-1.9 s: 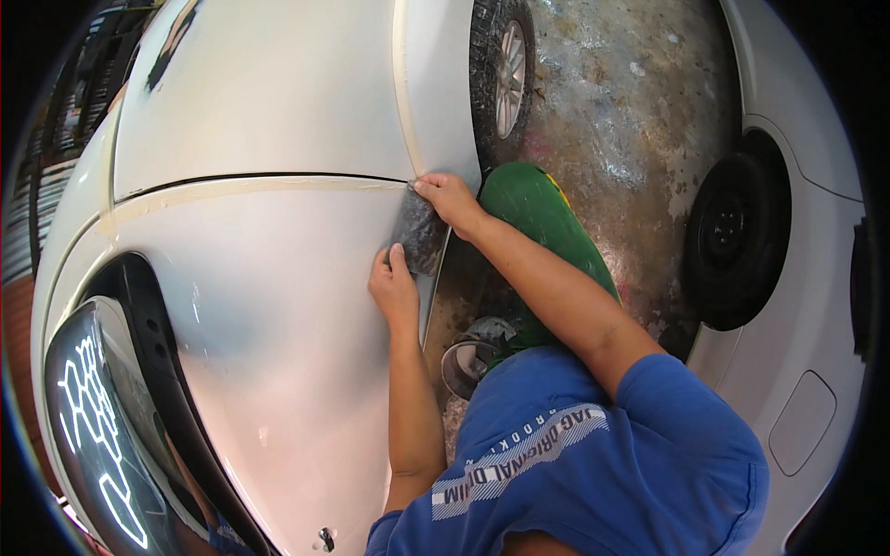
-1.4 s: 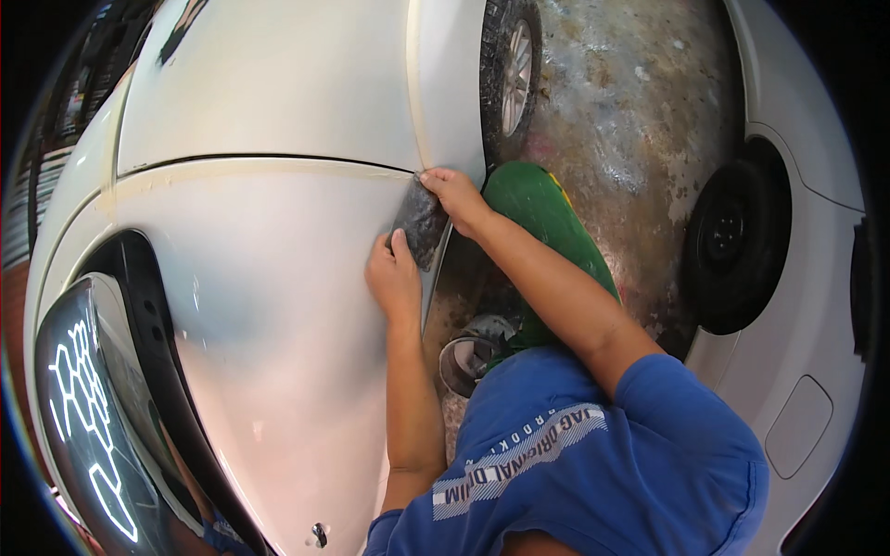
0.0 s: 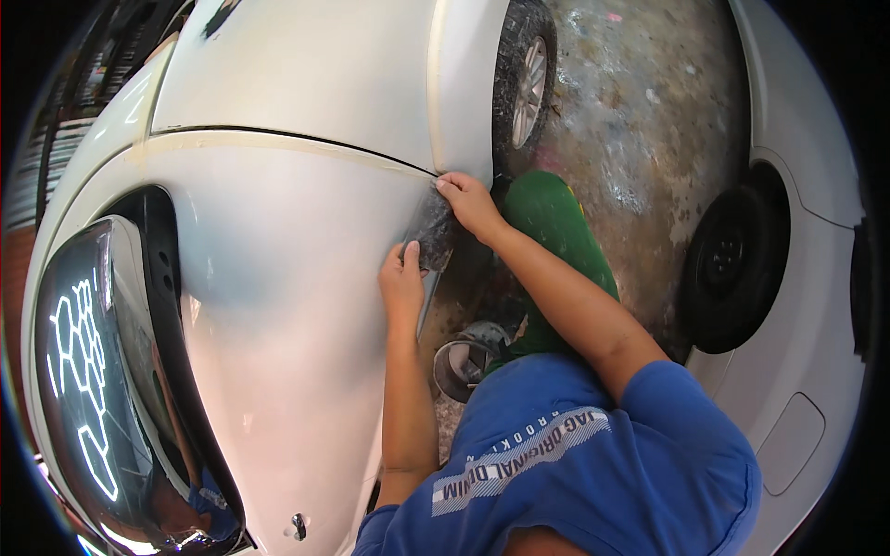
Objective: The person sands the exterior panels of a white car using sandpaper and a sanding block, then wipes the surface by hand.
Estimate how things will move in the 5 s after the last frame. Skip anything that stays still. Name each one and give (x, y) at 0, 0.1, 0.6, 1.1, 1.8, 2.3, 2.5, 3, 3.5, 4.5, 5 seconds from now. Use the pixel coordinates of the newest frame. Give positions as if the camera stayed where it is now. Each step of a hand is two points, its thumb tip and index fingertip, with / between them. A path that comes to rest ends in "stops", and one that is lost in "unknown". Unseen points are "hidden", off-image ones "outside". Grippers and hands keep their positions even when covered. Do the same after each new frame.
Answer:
dark gray sandpaper sheet: (432, 231) (431, 229) (426, 237) (428, 223) (428, 223) (426, 221) (428, 218) (432, 225) (425, 219) (436, 243) (455, 281)
left hand: (413, 241)/(419, 248) (410, 240)/(418, 247) (404, 247)/(412, 255) (406, 234)/(412, 241) (408, 234)/(414, 241) (406, 229)/(402, 240) (413, 222)/(406, 235) (412, 238)/(412, 248) (409, 229)/(406, 239) (416, 260)/(416, 266) (434, 300)/(433, 307)
right hand: (439, 183)/(434, 185) (440, 183)/(435, 175) (436, 190)/(429, 178) (431, 179)/(427, 185) (430, 179)/(425, 184) (428, 178)/(420, 186) (432, 174)/(421, 181) (437, 182)/(432, 191) (430, 176)/(425, 187) (448, 178)/(442, 176) (443, 205)/(430, 166)

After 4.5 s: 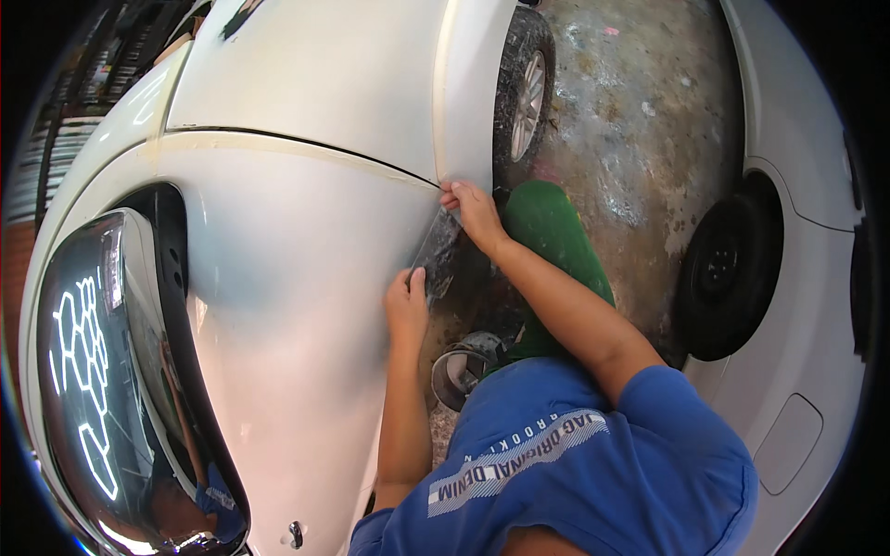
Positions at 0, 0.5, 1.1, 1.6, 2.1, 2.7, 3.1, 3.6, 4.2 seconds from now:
dark gray sandpaper sheet: (438, 253) (455, 291) (461, 296) (459, 297) (459, 297) (457, 296) (456, 291) (463, 288) (464, 281)
left hand: (419, 270)/(418, 276) (435, 309)/(434, 317) (439, 315)/(438, 320) (438, 315)/(437, 321) (440, 317)/(438, 322) (435, 317)/(435, 322) (438, 311)/(438, 317) (444, 307)/(445, 315) (446, 309)/(446, 317)
right hand: (451, 190)/(444, 188) (445, 216)/(433, 178) (450, 215)/(440, 179) (451, 219)/(439, 177) (433, 209)/(411, 167) (425, 179)/(382, 155) (345, 133)/(278, 119) (335, 123)/(259, 112) (405, 156)/(346, 133)

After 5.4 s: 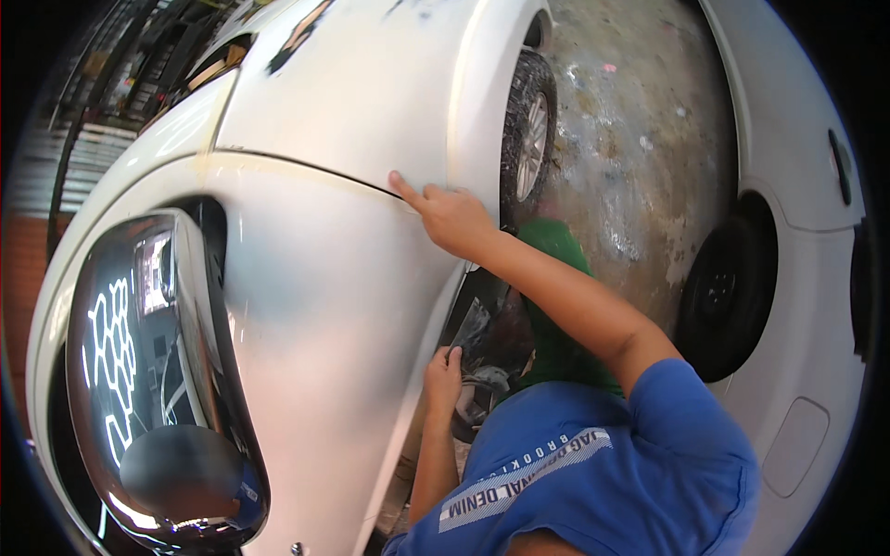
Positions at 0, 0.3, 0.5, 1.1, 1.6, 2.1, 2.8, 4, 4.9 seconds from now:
dark gray sandpaper sheet: (476, 328) (475, 331) (476, 330) (473, 335) (466, 361) (467, 360) (470, 339) (482, 341) (477, 347)
left hand: (457, 348)/(457, 354) (456, 353)/(455, 358) (455, 351)/(454, 355) (456, 352)/(456, 360) (455, 358)/(454, 364) (457, 358)/(456, 363) (456, 359)/(452, 364) (465, 360)/(462, 364) (464, 367)/(461, 370)
right hand: (436, 214)/(398, 179) (442, 223)/(405, 190) (449, 227)/(412, 197) (447, 256)/(451, 219) (385, 220)/(418, 204) (317, 227)/(339, 160) (364, 151)/(388, 98) (308, 207)/(285, 139) (367, 87)/(391, 40)

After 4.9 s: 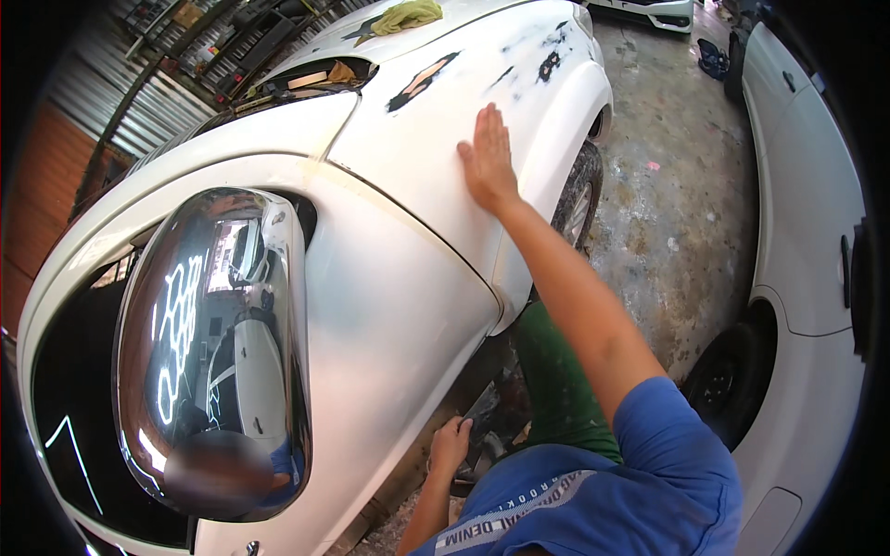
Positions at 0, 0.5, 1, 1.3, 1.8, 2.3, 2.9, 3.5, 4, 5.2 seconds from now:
dark gray sandpaper sheet: (485, 406) (486, 402) (476, 406) (471, 409) (504, 389) (534, 372) (693, 296) (725, 318) (678, 207) (565, 79)
left hand: (469, 421)/(465, 423) (471, 418)/(467, 421) (461, 423)/(457, 426) (456, 425)/(452, 428) (482, 404)/(478, 407) (504, 382)/(511, 385) (658, 351)/(649, 357) (527, 171)/(488, 152) (417, 136)/(359, 142) (455, 111)/(404, 99)
right hand: (456, 149)/(486, 112) (383, 227)/(397, 161) (489, 84)/(516, 73) (496, 95)/(523, 85) (463, 291)/(480, 256) (584, 373)/(582, 364) (692, 298)/(687, 305) (721, 330)/(728, 337) (679, 208)/(683, 217) (574, 74)/(561, 77)

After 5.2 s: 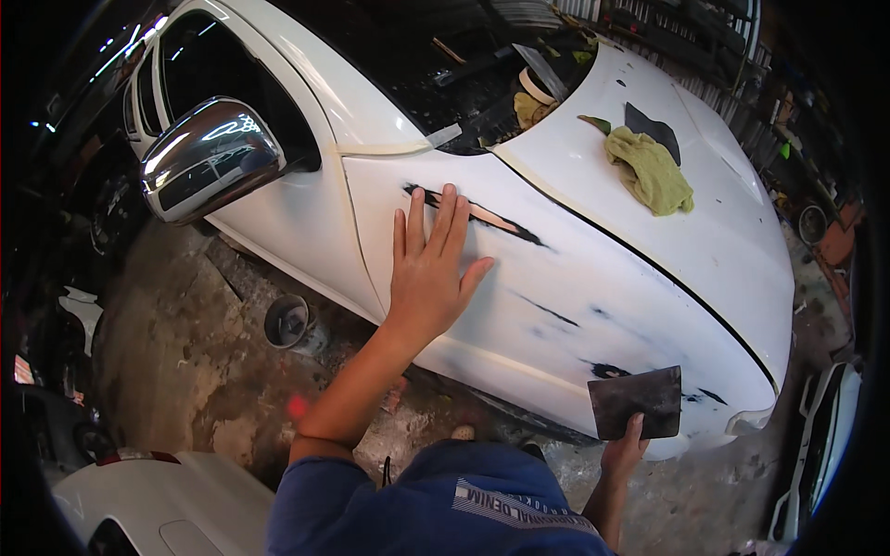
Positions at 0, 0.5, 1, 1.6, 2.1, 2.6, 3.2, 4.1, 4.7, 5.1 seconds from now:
dark gray sandpaper sheet: (636, 403) (630, 402) (629, 415) (629, 419) (626, 424) (631, 436) (644, 466) (629, 445) (670, 441) (696, 458)
left hand: (486, 262)/(463, 200) (547, 317)/(539, 254) (477, 257)/(468, 203) (470, 261)/(469, 214) (542, 250)/(523, 186) (624, 329)/(623, 261) (628, 392)/(654, 334) (547, 380)/(526, 330) (509, 261)/(444, 238) (635, 343)/(591, 313)
right hand: (638, 416)/(642, 398) (636, 415)/(637, 396) (635, 428)/(639, 407) (636, 433)/(638, 413) (632, 439)/(636, 417) (634, 454)/(641, 431) (644, 483)/(655, 458) (625, 463)/(638, 437) (675, 457)/(679, 432) (699, 474)/(703, 449)

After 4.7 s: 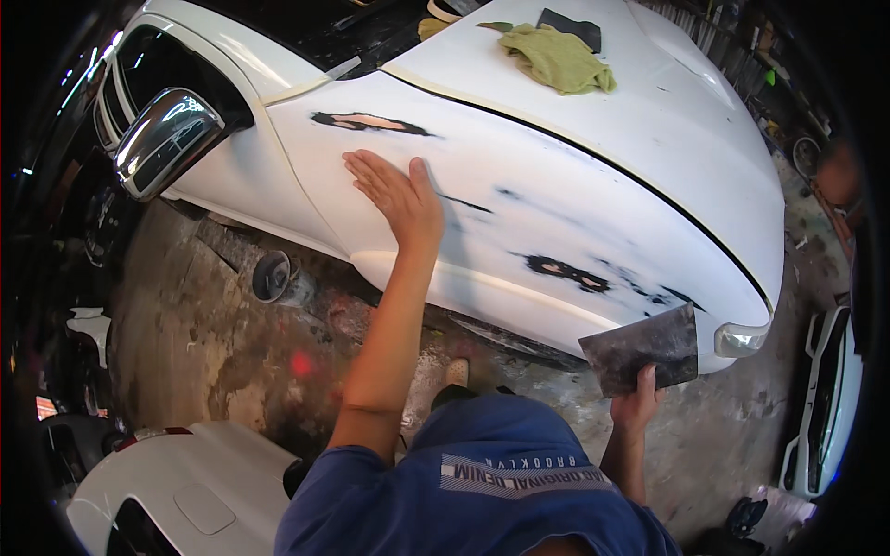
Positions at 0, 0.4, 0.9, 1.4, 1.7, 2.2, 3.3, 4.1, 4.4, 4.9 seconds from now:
dark gray sandpaper sheet: (641, 352) (677, 375) (698, 403) (690, 404) (688, 403) (677, 401) (526, 326) (542, 331) (557, 330) (593, 346)
left hand: (423, 164)/(361, 155) (575, 236)/(515, 204) (663, 338)/(652, 291) (596, 284)/(567, 240) (605, 292)/(577, 248) (611, 363)/(613, 329) (508, 301)/(501, 314) (526, 304)/(516, 317) (544, 306)/(530, 317) (586, 323)/(573, 326)
right hand: (647, 370)/(651, 341) (682, 394)/(685, 365) (698, 420)/(703, 393) (692, 420)/(696, 394) (690, 420)/(695, 393) (676, 418)/(679, 392) (589, 329)/(633, 297) (616, 343)/(653, 307) (618, 350)/(648, 310) (624, 342)/(622, 329)

